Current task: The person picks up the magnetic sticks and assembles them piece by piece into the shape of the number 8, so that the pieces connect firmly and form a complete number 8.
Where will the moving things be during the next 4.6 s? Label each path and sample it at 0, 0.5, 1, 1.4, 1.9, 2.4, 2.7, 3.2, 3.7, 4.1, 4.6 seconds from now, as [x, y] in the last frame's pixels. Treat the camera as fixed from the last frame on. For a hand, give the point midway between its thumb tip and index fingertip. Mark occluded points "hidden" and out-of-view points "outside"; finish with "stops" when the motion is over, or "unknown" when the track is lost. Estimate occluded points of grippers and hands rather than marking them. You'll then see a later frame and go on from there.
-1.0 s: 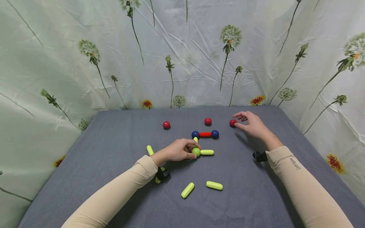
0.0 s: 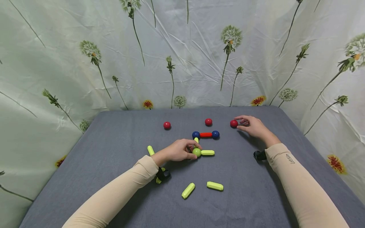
red magnetic ball: [234, 124] [233, 125] [233, 125] [234, 129] [228, 138] [222, 146] [220, 148] [219, 151] stops
left hand: [198, 155] [198, 154] [198, 154] [198, 154] [198, 154] [198, 154] [198, 154] [198, 154] [198, 154] [198, 154] [197, 144]
right hand: [235, 123] [234, 124] [232, 125] [232, 130] [227, 139] [221, 147] [219, 149] [217, 152] stops

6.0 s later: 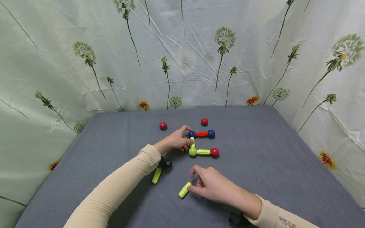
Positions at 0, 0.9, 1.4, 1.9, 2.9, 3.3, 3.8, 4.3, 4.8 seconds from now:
yellow-green magnetic stick: [185, 190] [184, 189] [185, 188] [185, 188] [190, 177] [205, 150] [215, 140] stops
right hand: [188, 186] [180, 188] [180, 187] [181, 187] [188, 178] [203, 151] [214, 141] stops

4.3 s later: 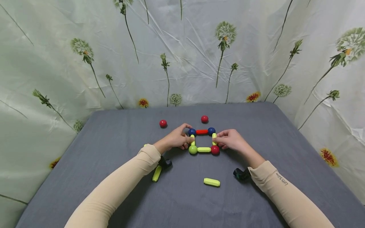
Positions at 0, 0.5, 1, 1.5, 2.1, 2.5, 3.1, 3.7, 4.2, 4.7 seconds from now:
left hand: [192, 134] [193, 134] [193, 134] [192, 134] [192, 134] [191, 132] [188, 131] [176, 140] [159, 155] [152, 171]
right hand: [214, 140] [213, 140] [214, 137] [212, 134] [211, 134] [211, 133] stops

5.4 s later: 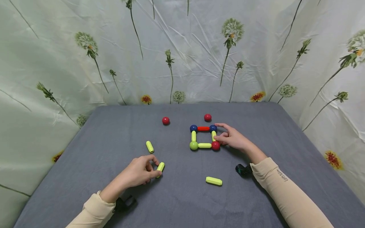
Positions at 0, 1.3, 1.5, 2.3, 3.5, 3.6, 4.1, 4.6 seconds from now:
yellow-green magnetic stick: [160, 169] [176, 162] [182, 159] [192, 155] stops
left hand: [158, 172] [176, 162] [182, 159] [191, 155] stops
right hand: [213, 131] [213, 131] [213, 131] [212, 131] [213, 127] [214, 124] [208, 117] [206, 118]

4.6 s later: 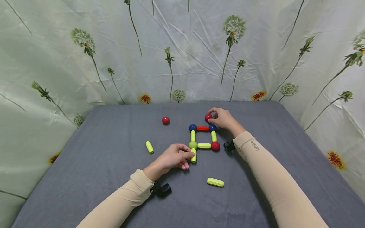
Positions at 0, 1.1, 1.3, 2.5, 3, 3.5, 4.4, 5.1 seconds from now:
red magnetic ball: [208, 118] [210, 117] [210, 118] [203, 147] [197, 160] [195, 166] stops
right hand: [207, 117] [209, 117] [209, 119] [202, 149] [196, 163] [194, 168] stops

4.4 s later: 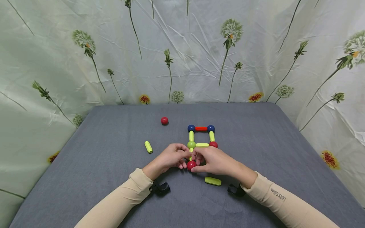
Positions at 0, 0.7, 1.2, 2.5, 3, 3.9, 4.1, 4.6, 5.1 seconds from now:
left hand: [190, 154] [189, 154] [189, 154] [187, 155] [179, 156] [160, 151] [155, 148] [142, 143] [143, 143]
right hand: [191, 167] [191, 168] [192, 168] [211, 146] [210, 146] [209, 141] [209, 140] [212, 137] [213, 135]

